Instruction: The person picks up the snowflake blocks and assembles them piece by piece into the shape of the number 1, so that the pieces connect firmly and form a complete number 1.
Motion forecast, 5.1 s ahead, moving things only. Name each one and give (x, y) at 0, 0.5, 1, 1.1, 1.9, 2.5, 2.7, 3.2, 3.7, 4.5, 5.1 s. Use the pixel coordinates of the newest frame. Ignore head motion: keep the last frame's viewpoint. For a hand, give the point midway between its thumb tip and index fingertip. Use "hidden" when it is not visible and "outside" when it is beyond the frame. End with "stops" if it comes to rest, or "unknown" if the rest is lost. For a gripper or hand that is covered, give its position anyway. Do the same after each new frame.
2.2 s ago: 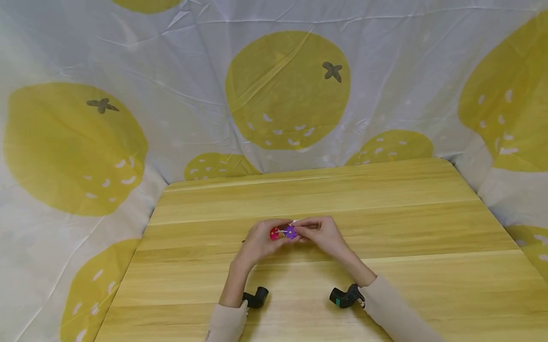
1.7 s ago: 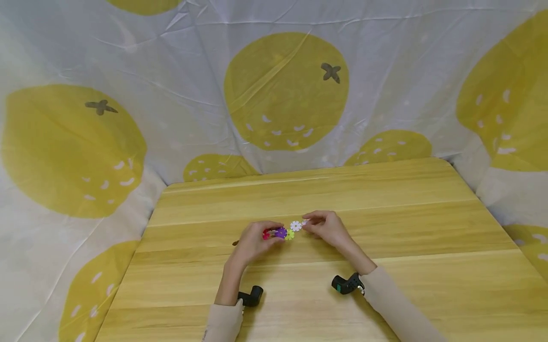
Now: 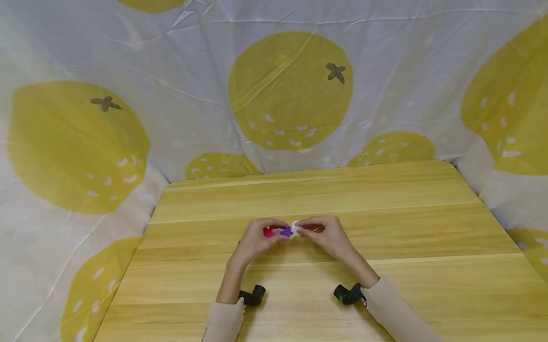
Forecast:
white snowflake block: (295, 230) (294, 229) (294, 229) (294, 229) (296, 236) (284, 232) (284, 235) (283, 232) (287, 232) stops

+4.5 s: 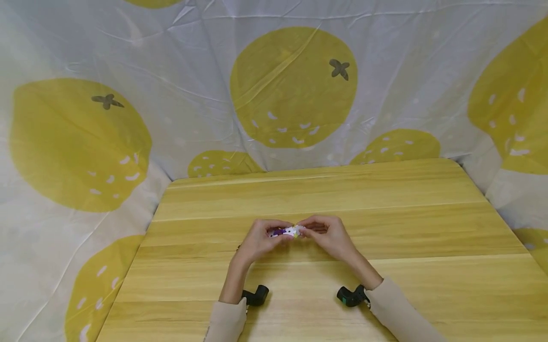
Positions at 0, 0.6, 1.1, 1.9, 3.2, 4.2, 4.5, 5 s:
white snowflake block: (289, 231) (289, 231) (289, 235) (289, 231) (275, 230) (279, 233) stops
white snowflake block: (296, 231) (296, 231) (297, 233) (297, 229) (283, 229) (288, 233) stops

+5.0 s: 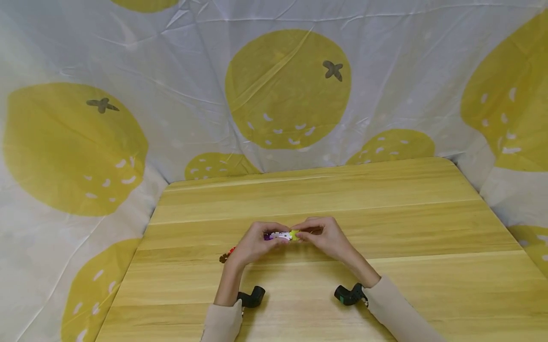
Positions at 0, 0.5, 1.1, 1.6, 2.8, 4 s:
multicolored snowflake block chain: (265, 237) (266, 235) (270, 235) (271, 233) (290, 233) (300, 237)
white snowflake block: (276, 235) (275, 234) (279, 232) (289, 228) (295, 205) (295, 212)
white snowflake block: (285, 236) (286, 234) (288, 231) (297, 225) (298, 197) (294, 205)
yellow snowflake block: (294, 235) (294, 234) (295, 231) (305, 222) (300, 188) (294, 200)
left hand: (285, 238) (285, 237) (287, 235) (282, 231) (289, 217) (292, 227)
right hand: (289, 234) (289, 232) (290, 229) (300, 217) (287, 224) (295, 227)

